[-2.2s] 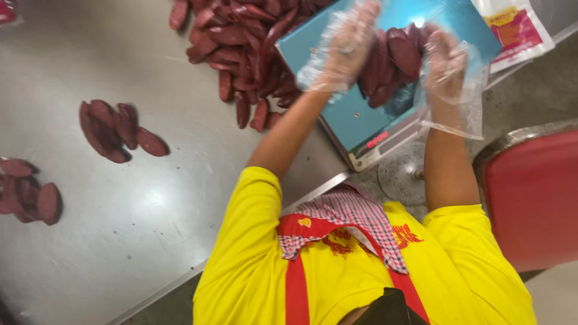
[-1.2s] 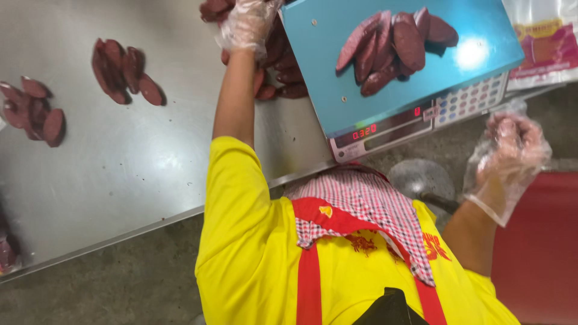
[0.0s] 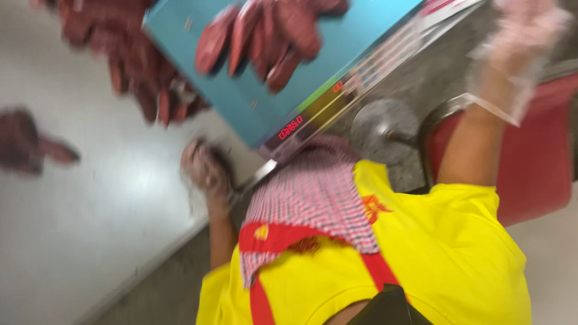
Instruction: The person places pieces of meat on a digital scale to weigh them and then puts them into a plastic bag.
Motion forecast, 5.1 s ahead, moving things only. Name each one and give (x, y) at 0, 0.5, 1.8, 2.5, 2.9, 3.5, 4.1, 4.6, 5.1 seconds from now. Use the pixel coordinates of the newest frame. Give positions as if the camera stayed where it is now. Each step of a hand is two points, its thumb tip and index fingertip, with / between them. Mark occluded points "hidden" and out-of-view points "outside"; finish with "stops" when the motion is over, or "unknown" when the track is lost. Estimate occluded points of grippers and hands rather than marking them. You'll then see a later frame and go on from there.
clear plastic bag with pink and yellow label: (449, 9) hidden (253, 149) (226, 144) (196, 113) (204, 125) (200, 139) (224, 154) (217, 162)
tapered red sausage slice: (214, 42) (214, 42) (214, 42) (280, 28) (246, 43) (277, 120) hidden hidden hidden
left hand: (205, 153)/(198, 142) (215, 140)/(196, 131) (206, 168)/(263, 141) (243, 153)/(237, 152) (210, 130)/(210, 129) (276, 129)/(266, 104) (258, 141)/(251, 122) (246, 150)/(247, 135) (284, 130)/(269, 105)

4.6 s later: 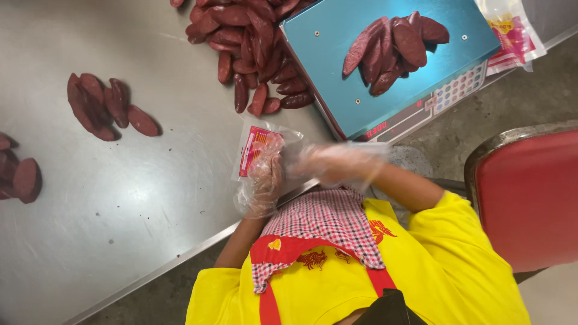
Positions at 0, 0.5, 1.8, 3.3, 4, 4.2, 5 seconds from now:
clear plastic bag with pink and yellow label: (266, 152) (280, 138) (277, 147) (278, 141) (273, 129) (273, 131) (270, 140)
broad red sausage slice: (409, 43) (409, 43) (409, 43) (433, 26) (302, 123) (303, 119) hidden
left hand: (276, 156)/(279, 143) (310, 147)/(301, 122) (294, 151)/(289, 131) (285, 136)/(291, 132) (287, 127)/(286, 111) (297, 134)/(291, 117) (287, 133)/(285, 115)
right hand: (315, 174)/(297, 170) (361, 61)/(358, 52) (343, 113)/(342, 108) (411, 43)/(431, 25) (312, 133)/(300, 120) (305, 131)/(297, 117) (305, 139)/(300, 135)

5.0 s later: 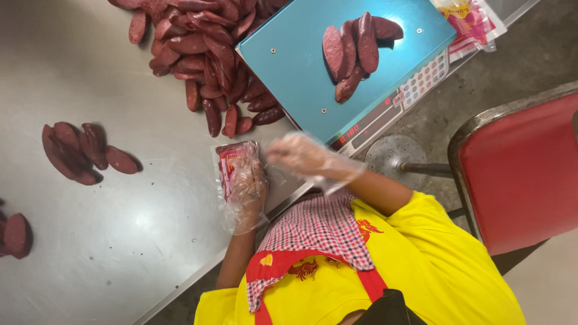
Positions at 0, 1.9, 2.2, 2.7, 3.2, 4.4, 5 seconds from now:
clear plastic bag with pink and yellow label: (242, 170) (244, 152) (240, 158) (243, 159) (239, 160) (240, 161) (244, 163)
oval dark red sausage slice: (387, 29) hidden hidden hidden hidden hidden (291, 163)
left hand: (258, 159)/(253, 142) (275, 161)/(254, 137) (265, 156)/(252, 139) (267, 162)/(255, 140) (268, 155)/(256, 139) (264, 159)/(251, 139) (264, 152)/(259, 141)
right hand: (278, 160)/(273, 157) (323, 97)/(314, 91) (279, 163)/(274, 150) (322, 103)/(317, 97) (347, 75)/(339, 60) unknown

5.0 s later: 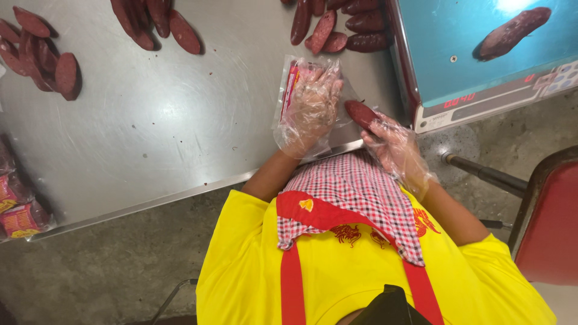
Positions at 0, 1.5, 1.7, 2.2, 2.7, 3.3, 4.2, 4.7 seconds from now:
clear plastic bag with pink and yellow label: (310, 93) (284, 74) (274, 80) (270, 82) (277, 87) (289, 148) (287, 138) (291, 138)
long dark red sausage slice: (513, 33) (452, 32) (399, 61) hidden hidden hidden hidden hidden
left hand: (338, 90)/(338, 74) (333, 109)/(312, 67) (328, 94)/(310, 65) (332, 99)/(321, 71) (350, 68)/(352, 51) (278, 138)/(296, 102) (317, 142)/(318, 134) (318, 92)/(315, 92)
right hand: (371, 122)/(371, 109) (430, 54)/(440, 47) (394, 100)/(389, 74) (334, 103)/(331, 96) (333, 125)/(328, 118) (346, 106)/(365, 110) (328, 147)/(325, 146) (324, 124)/(318, 110)

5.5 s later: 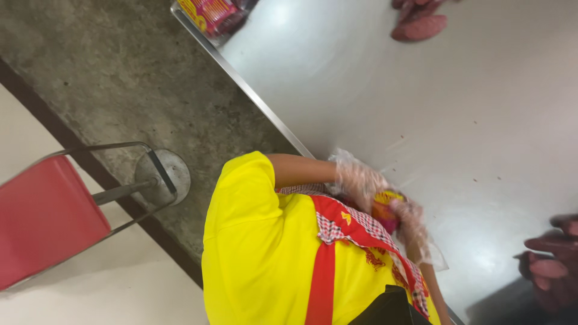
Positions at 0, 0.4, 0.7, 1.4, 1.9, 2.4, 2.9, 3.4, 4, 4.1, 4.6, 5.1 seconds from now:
clear plastic bag with pink and yellow label: (387, 208) (334, 48) outside outside outside outside outside outside outside outside hidden hidden
right hand: (399, 206)/(397, 201) (408, 186)/(408, 178) (403, 208)/(406, 200) (480, 233)/(510, 259) (500, 218)/(511, 216) outside (561, 238)/outside (529, 198)/(566, 201) (516, 226)/(536, 214) (527, 215)/(542, 208) (513, 183)/(536, 181) outside

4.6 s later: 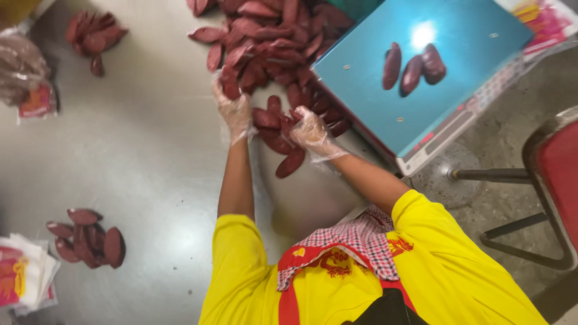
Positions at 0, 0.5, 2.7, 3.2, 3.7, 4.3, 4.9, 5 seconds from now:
bunch of red sausage slices: (413, 70) (347, 80) (333, 87) (333, 87) (333, 87) (254, 131) (174, 163) (161, 167)
left hand: (244, 91)/(221, 74) (336, 73)/(308, 54) (207, 176)/(206, 172) (219, 169)/(219, 165) (237, 130)/(233, 120) (218, 143)/(209, 128) (127, 189)/(124, 171) (117, 193)/(109, 177)
right hand: (288, 133)/(288, 115) (349, 55)/(346, 48) unknown

